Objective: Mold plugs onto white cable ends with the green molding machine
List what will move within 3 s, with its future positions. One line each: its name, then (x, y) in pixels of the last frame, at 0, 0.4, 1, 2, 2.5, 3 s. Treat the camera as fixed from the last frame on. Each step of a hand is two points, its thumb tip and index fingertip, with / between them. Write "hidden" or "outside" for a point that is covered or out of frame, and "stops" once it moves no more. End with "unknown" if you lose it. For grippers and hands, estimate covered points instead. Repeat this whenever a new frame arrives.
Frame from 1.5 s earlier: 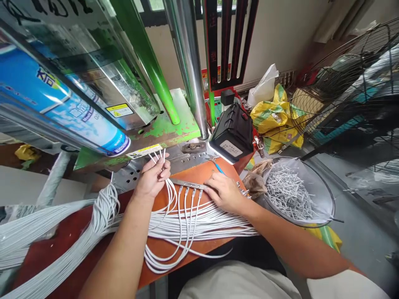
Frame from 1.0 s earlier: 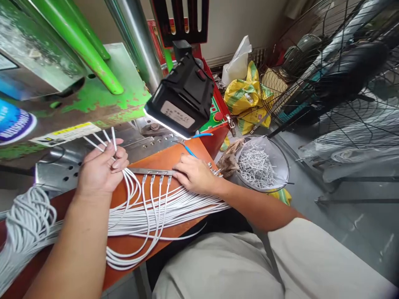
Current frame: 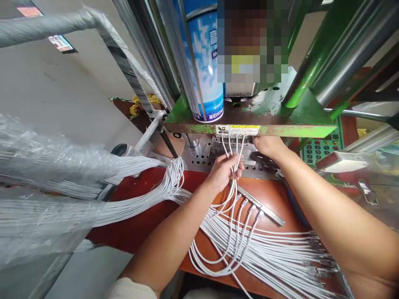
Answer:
metal connector holder bar: hidden hidden (259, 172) (254, 184) stops
bunch of four white cables: (233, 158) (235, 158) (249, 220) (280, 238) (280, 229) (284, 226)
left hand: (240, 154)/(242, 157) (236, 138)/(238, 149) (254, 225)/(260, 231) (286, 239)/(290, 262) (296, 237)/(292, 265) (300, 231)/(296, 258)

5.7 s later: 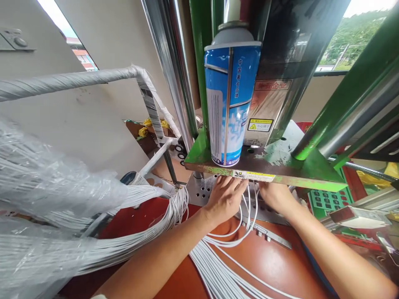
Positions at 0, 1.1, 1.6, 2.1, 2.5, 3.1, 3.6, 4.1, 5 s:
metal connector holder bar: (269, 234) (269, 234) (269, 234) (269, 234) (269, 234) (269, 234) (269, 234) (273, 236) (276, 247)
bunch of four white cables: (247, 198) (247, 206) stops
bunch of four white cables: hidden hidden hidden hidden hidden (241, 267) outside (269, 268) (272, 281)
left hand: (239, 190)/(248, 180) outside/(174, 279) outside/(172, 276) outside outside/(219, 297) (238, 267)/(230, 267) outside (291, 268)/(283, 277) (293, 268)/(282, 279)

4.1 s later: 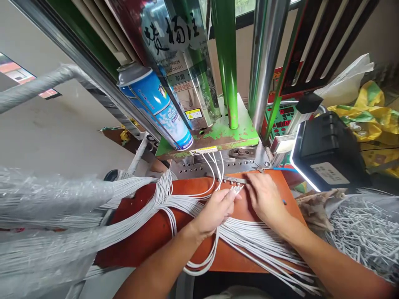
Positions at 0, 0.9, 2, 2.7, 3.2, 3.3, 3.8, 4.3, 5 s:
metal connector holder bar: (236, 179) (241, 186) (242, 187) (243, 187) (240, 188) (240, 189) (239, 190) stops
bunch of four white cables: (229, 199) (234, 207) (237, 206) (233, 205) (231, 207) (230, 207) (232, 209) stops
left hand: (240, 193)/(242, 202) (249, 194)/(246, 204) (247, 191)/(243, 203) (234, 185)/(233, 195) unknown
right hand: (248, 184)/(243, 179) (257, 199)/(258, 204) (257, 201)/(255, 204) (256, 201)/(257, 206) (255, 203)/(257, 208) (254, 206)/(256, 211) (254, 204)/(253, 207) (252, 205)/(250, 205) (251, 205)/(251, 204)

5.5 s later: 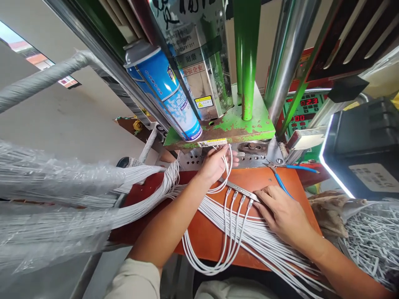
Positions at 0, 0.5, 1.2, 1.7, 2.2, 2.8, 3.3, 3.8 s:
bunch of four white cables: (227, 160) (217, 159) (219, 159) (219, 151) (218, 150) (217, 217) (239, 228) (263, 222)
left hand: (228, 147)/(229, 150) (223, 149)/(229, 153) (219, 147)/(228, 152) (216, 146)/(226, 149) (214, 132)/(220, 141) (210, 224)/(224, 233) (229, 239)/(226, 252) (252, 222)/(253, 221)

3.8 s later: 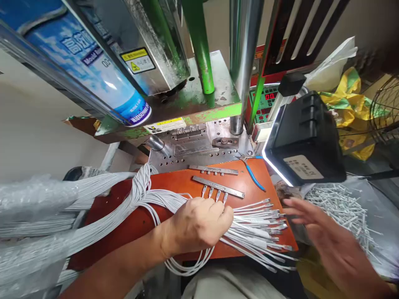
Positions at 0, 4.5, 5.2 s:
left hand: (224, 217)/(226, 216) (181, 253)/(162, 217) (194, 190)/(185, 196)

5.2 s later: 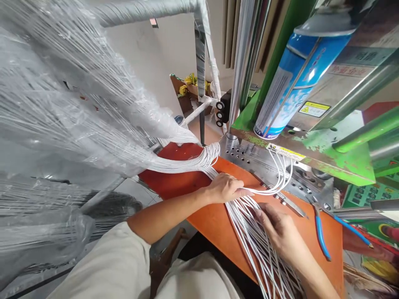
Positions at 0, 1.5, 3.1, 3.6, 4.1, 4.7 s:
metal connector holder bar: (289, 203) hidden (297, 210) (298, 211) (295, 211) (298, 212)
bunch of four white cables: (249, 206) (273, 211) hidden (275, 216) stops
left hand: (253, 195)/(235, 191) (290, 219)/(284, 224) unknown
right hand: (257, 212)/(256, 216) (298, 218)/(295, 203) (303, 237)/(296, 230) (305, 237)/(300, 226) (299, 238)/(294, 227) (303, 239)/(298, 228)

